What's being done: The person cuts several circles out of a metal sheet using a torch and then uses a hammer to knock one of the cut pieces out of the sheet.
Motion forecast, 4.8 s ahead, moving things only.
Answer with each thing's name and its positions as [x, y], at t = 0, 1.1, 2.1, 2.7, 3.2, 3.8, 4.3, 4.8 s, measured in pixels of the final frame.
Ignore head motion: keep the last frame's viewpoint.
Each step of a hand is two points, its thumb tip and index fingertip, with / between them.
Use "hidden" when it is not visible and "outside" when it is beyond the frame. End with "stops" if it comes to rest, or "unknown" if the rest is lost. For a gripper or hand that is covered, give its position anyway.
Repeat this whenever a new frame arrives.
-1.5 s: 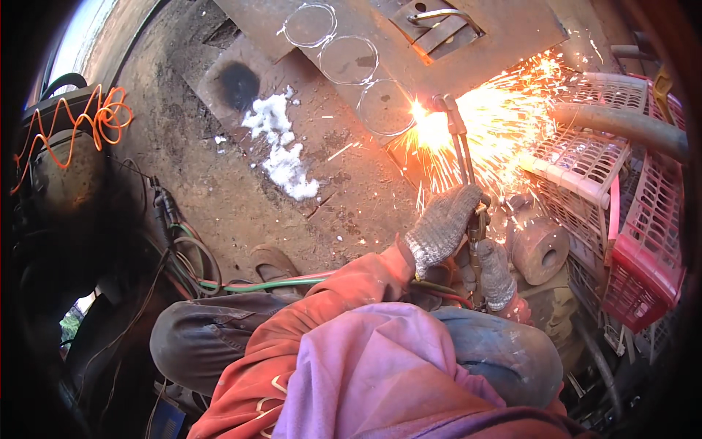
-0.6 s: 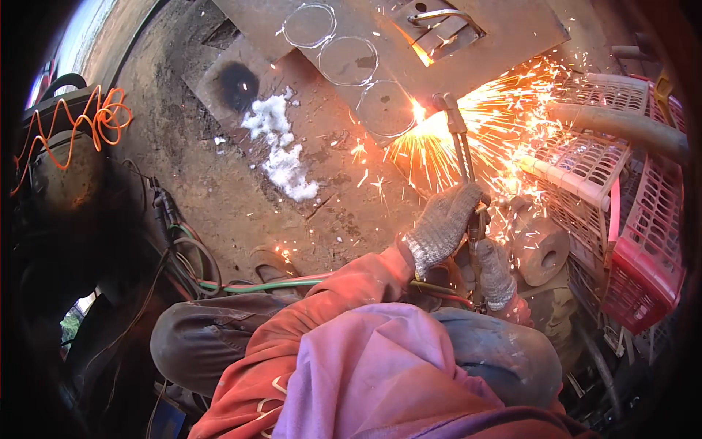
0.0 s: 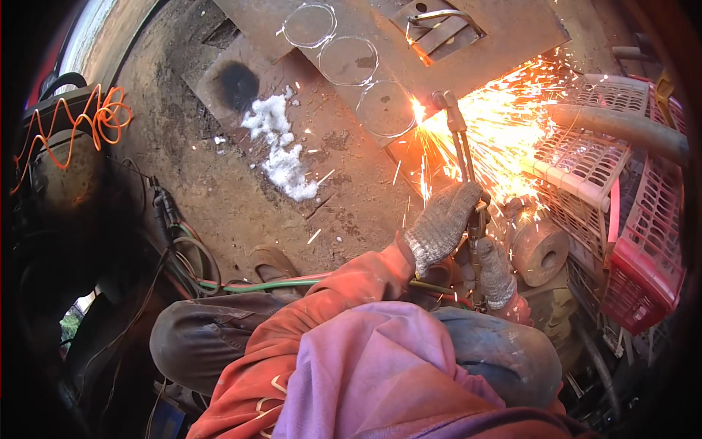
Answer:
gas cutting torch: [472, 191] [472, 188] [472, 182] [470, 183] [470, 184] [467, 180] [464, 177] [464, 174]
left hand: [477, 201]/[481, 199] [478, 204]/[479, 193] [481, 193]/[483, 195] [477, 188]/[481, 193] [472, 180]/[480, 192] [472, 178]/[482, 188] [465, 170]/[479, 186] [470, 172]/[478, 184]
right hand: [483, 240]/[464, 254] [481, 238]/[465, 252] [484, 235]/[466, 248] [483, 232]/[466, 243] [479, 231]/[465, 247] [480, 228]/[464, 242] stops

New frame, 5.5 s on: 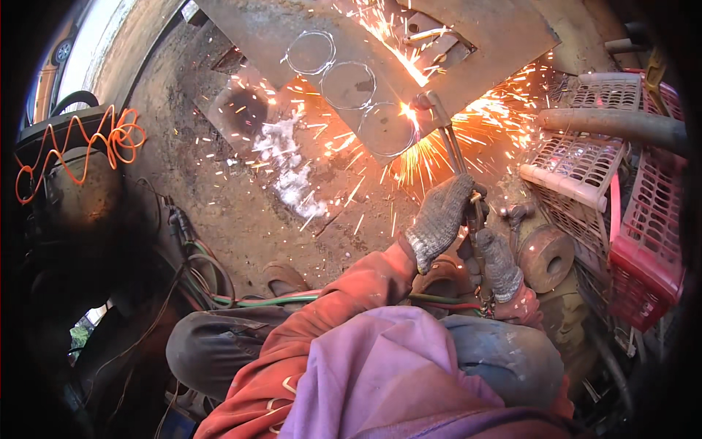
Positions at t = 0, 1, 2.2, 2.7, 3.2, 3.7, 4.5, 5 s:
gas cutting torch: [466, 185] [464, 180] [464, 179] [503, 198] [467, 181] stops
left hand: [469, 182]/[479, 194] [467, 180]/[477, 189] [469, 181]/[477, 188] [498, 232]/[505, 220] [464, 211]/[473, 197] [467, 204]/[474, 193] [467, 206]/[475, 195] [467, 200]/[472, 189]
right hand: [480, 231]/[467, 248] [479, 228]/[465, 246] [482, 225]/[465, 240] [521, 260]/[487, 252] [499, 233]/[469, 245] [498, 231]/[470, 239] stops

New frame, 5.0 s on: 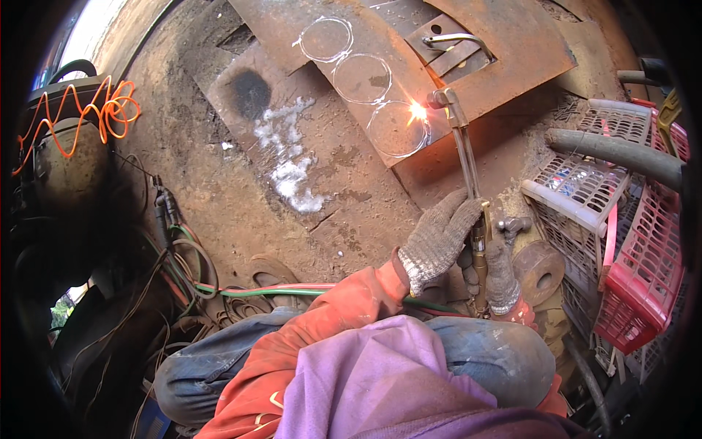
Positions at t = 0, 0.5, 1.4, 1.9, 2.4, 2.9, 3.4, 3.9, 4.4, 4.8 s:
right hand: [498, 241]/[467, 246] [494, 240]/[467, 250] [497, 241]/[468, 242] [495, 240]/[467, 249] [492, 239]/[468, 251] [491, 236]/[467, 248] [490, 236]/[467, 250] [490, 234]/[466, 249] stops

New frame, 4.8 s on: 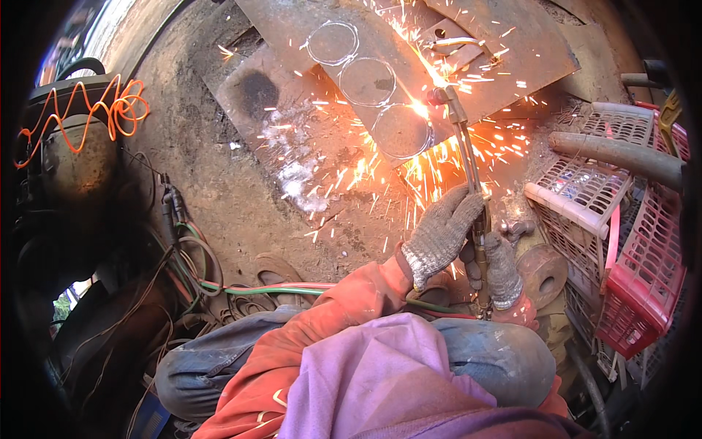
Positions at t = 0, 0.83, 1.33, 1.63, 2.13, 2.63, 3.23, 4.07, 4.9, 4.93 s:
left hand: [475, 206]/[482, 201] [474, 212]/[485, 193] [479, 201]/[483, 199] [478, 199]/[484, 198] [475, 205]/[482, 194] [471, 212]/[482, 191] [470, 202]/[481, 191] [473, 197]/[479, 190] stops

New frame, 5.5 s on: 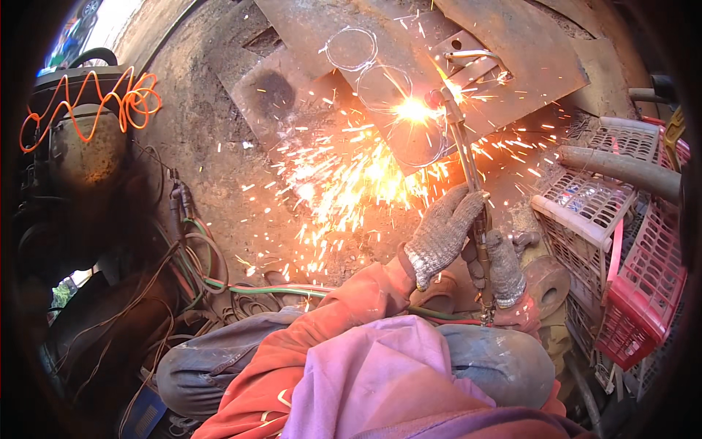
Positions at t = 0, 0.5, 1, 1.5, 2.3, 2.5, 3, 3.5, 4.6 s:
left hand: [480, 200]/[484, 196] [477, 206]/[484, 197] [478, 204]/[483, 195] [472, 211]/[483, 193] [470, 212]/[482, 194] [472, 208]/[481, 192] [473, 200]/[480, 195] stops

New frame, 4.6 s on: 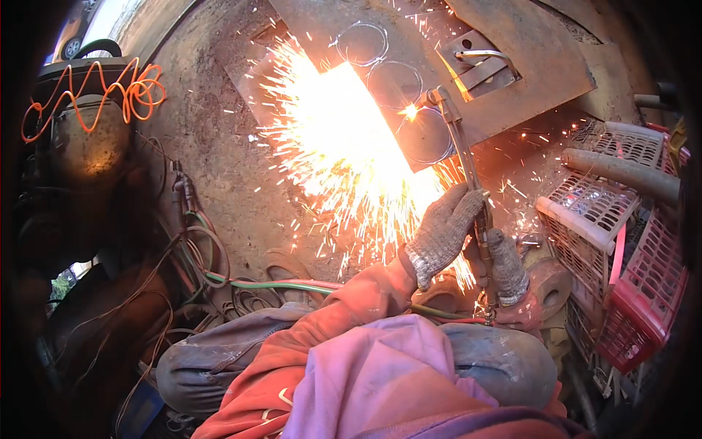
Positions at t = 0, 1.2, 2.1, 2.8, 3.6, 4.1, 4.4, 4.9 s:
left hand: [478, 201]/[483, 195] [477, 199]/[480, 195] [473, 201]/[480, 198] [474, 203]/[479, 200] [475, 213]/[477, 201] [472, 225]/[478, 200] [475, 203]/[479, 202] [474, 225]/[479, 199]

